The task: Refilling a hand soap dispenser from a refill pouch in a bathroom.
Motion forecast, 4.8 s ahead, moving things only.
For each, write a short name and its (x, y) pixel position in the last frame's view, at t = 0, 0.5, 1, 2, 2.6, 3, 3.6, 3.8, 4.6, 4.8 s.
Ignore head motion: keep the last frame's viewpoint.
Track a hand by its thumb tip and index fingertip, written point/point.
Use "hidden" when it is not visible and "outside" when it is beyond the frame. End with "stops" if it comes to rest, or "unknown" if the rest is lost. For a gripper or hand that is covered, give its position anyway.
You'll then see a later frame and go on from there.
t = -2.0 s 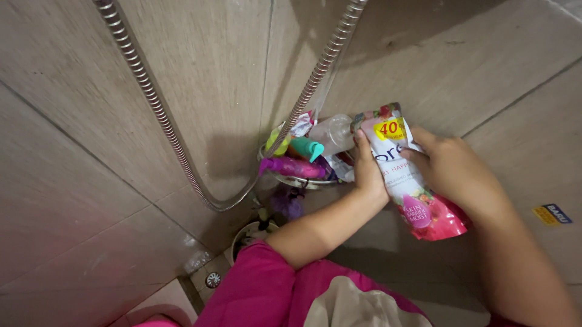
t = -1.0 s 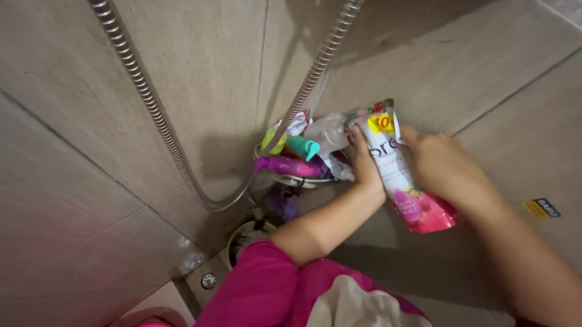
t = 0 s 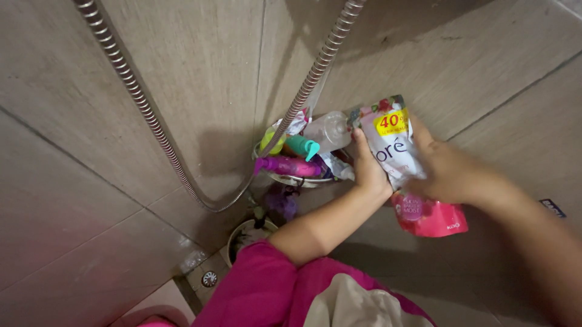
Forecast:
pink and white Bioré refill pouch: (404, 168) (404, 165) (401, 163) (397, 160) (392, 161) (392, 159) (393, 159) (393, 159) (400, 154) (398, 154)
left hand: (355, 132)/(381, 119) (353, 130)/(379, 119) (353, 128)/(377, 116) (343, 127)/(377, 114) (344, 128)/(367, 114) (344, 124)/(368, 110) (340, 123)/(370, 110) (340, 119)/(370, 110) (357, 113)/(377, 107) (355, 115)/(374, 109)
right hand: (404, 186)/(408, 109) (404, 176)/(405, 106) (401, 173)/(399, 106) (400, 166)/(398, 108) (398, 163)/(397, 114) (398, 161)/(397, 114) (398, 159)/(397, 121) (402, 161)/(399, 124) (405, 157)/(404, 118) (402, 156)/(399, 116)

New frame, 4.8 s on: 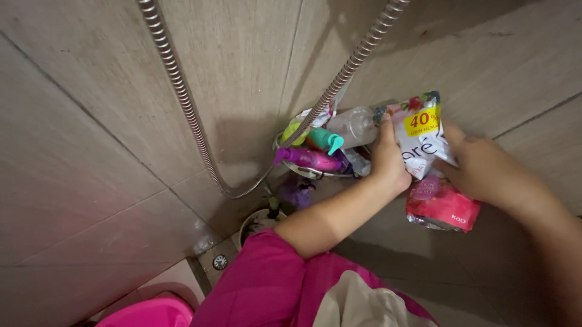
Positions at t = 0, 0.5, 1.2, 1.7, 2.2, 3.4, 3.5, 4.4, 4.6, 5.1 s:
pink and white Bioré refill pouch: (427, 163) (421, 164) (416, 167) (419, 163) stops
right hand: (432, 164)/(434, 123) (431, 167)/(432, 136) (426, 172)/(427, 144) (427, 169)/(423, 139) (427, 166)/(425, 137) stops

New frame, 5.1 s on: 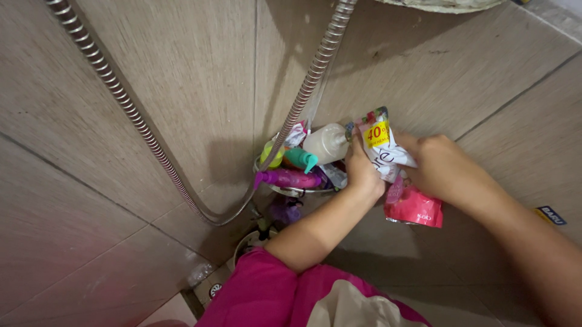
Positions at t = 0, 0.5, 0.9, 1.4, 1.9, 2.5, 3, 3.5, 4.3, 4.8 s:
pink and white Bioré refill pouch: (390, 166) (390, 167) (391, 167) (391, 166) (393, 166) (393, 168) (392, 166) (394, 171) (397, 174) (400, 175)
right hand: (409, 170)/(391, 139) (410, 171)/(394, 145) (410, 171)/(393, 145) (410, 172)/(393, 143) (412, 170)/(389, 142) (412, 172)/(390, 145) (411, 171)/(392, 143) (413, 171)/(395, 144) (414, 179)/(392, 143) (419, 178)/(392, 139)

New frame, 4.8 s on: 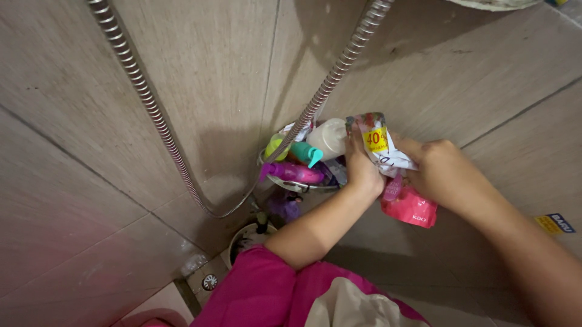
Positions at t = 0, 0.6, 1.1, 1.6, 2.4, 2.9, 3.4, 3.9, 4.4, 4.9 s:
right hand: (411, 172)/(386, 132) (412, 173)/(389, 143) (413, 173)/(394, 137) (413, 171)/(393, 140) (413, 170)/(394, 144) (413, 168)/(395, 142) (412, 171)/(392, 145) (407, 173)/(392, 147) (407, 170)/(390, 144) (411, 163)/(391, 135)

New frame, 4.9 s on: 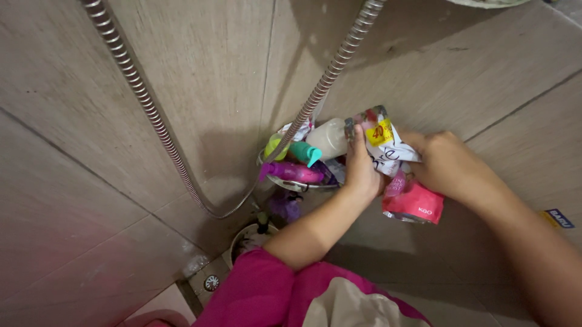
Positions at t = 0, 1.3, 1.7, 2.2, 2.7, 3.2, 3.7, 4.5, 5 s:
pink and white Bioré refill pouch: (395, 163) (401, 166) (403, 162) (406, 155) (410, 154) (411, 151) (410, 150) (402, 154) (399, 156)
left hand: (354, 127)/(368, 120) (391, 123)/(379, 110) (396, 120)/(383, 108) (382, 113)/(387, 106) (379, 114)/(388, 106) (379, 113)/(383, 105) (378, 114)/(383, 107) (372, 119)/(376, 111) (367, 119)/(377, 110)
right hand: (411, 165)/(391, 137) (402, 178)/(434, 122) (392, 227)/(419, 176) (437, 214)/(435, 168) (453, 200)/(439, 180) (428, 212)/(458, 131) (433, 194)/(454, 146) (403, 199)/(424, 118) (407, 180)/(415, 142)

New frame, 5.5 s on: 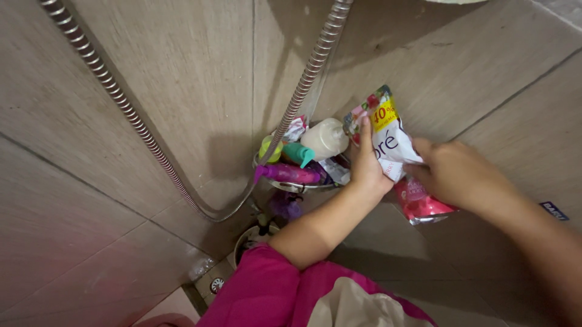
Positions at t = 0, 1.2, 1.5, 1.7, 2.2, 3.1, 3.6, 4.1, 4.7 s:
left hand: (365, 120)/(376, 112) (363, 119)/(383, 118) (365, 118)/(384, 118) (365, 119)/(384, 117) (363, 120)/(380, 119) (363, 120)/(383, 121) (363, 121)/(382, 122) (361, 123)/(380, 123) (358, 123)/(375, 125)
right hand: (415, 174)/(416, 154) (414, 171)/(403, 155) (415, 171)/(401, 154) (411, 172)/(402, 154) (413, 174)/(402, 159) (413, 175)/(398, 160) (413, 176)/(399, 160) (415, 177)/(396, 159) (410, 176)/(394, 161)

